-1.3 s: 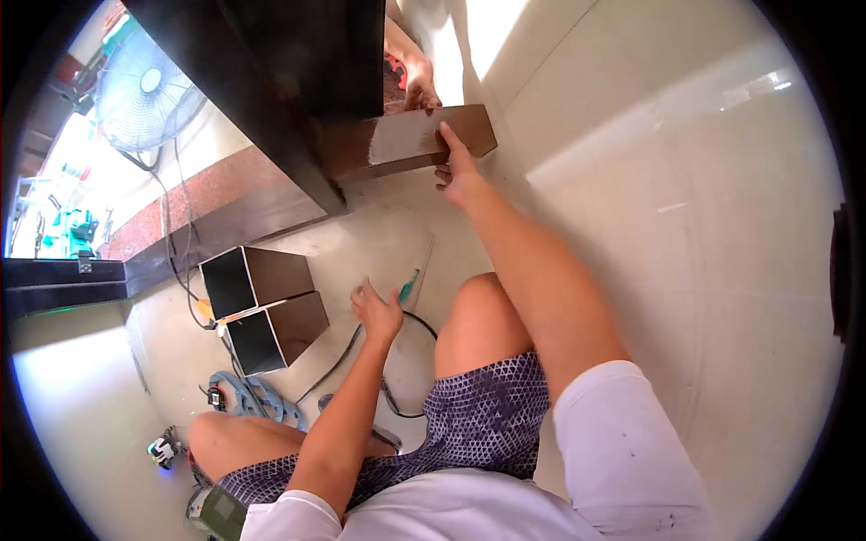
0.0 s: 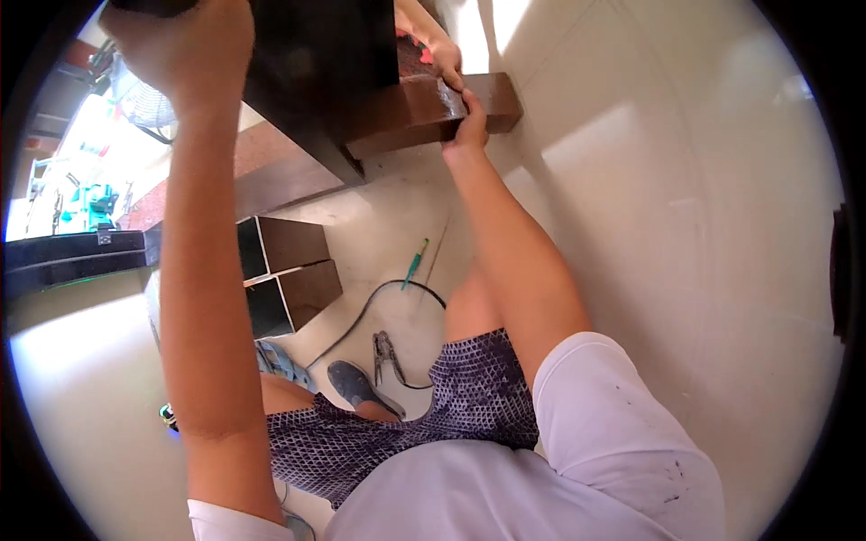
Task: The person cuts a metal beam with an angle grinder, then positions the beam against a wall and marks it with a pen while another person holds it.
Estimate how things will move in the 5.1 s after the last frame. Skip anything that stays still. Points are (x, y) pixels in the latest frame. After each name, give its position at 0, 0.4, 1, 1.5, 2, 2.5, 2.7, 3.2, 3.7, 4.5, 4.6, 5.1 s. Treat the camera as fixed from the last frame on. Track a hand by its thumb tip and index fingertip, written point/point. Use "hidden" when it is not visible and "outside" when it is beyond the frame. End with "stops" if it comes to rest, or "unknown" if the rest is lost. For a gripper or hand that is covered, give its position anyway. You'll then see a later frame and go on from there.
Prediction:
brown rectangular metal tube: (406, 115) (410, 112) (411, 118) (420, 120) (419, 123) stops
right hand: (467, 90)/(463, 97) (468, 89)/(466, 97) (461, 97)/(454, 110) (469, 108)/(449, 116) (466, 110)/(452, 121) (470, 114)/(456, 115) (464, 114)/(449, 117) (466, 110)/(453, 119) (478, 113)/(459, 119) (482, 111)/(466, 115) stops

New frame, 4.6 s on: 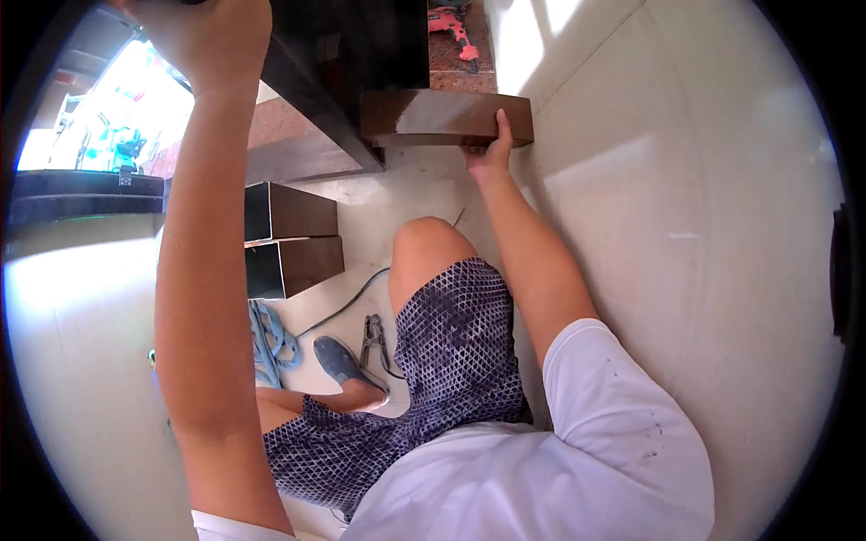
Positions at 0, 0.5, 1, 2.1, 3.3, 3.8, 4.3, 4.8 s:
brown rectangular metal tube: (444, 118) (443, 118) (454, 122) (438, 103) (428, 99) (431, 104) (434, 105) (422, 131)
right hand: (500, 110)/(486, 112) (497, 112)/(485, 114) (485, 109)/(471, 117) (469, 92)/(463, 105) (441, 113)/(435, 75) (445, 126)/(446, 81) (450, 127)/(460, 86) (440, 160)/(465, 123)

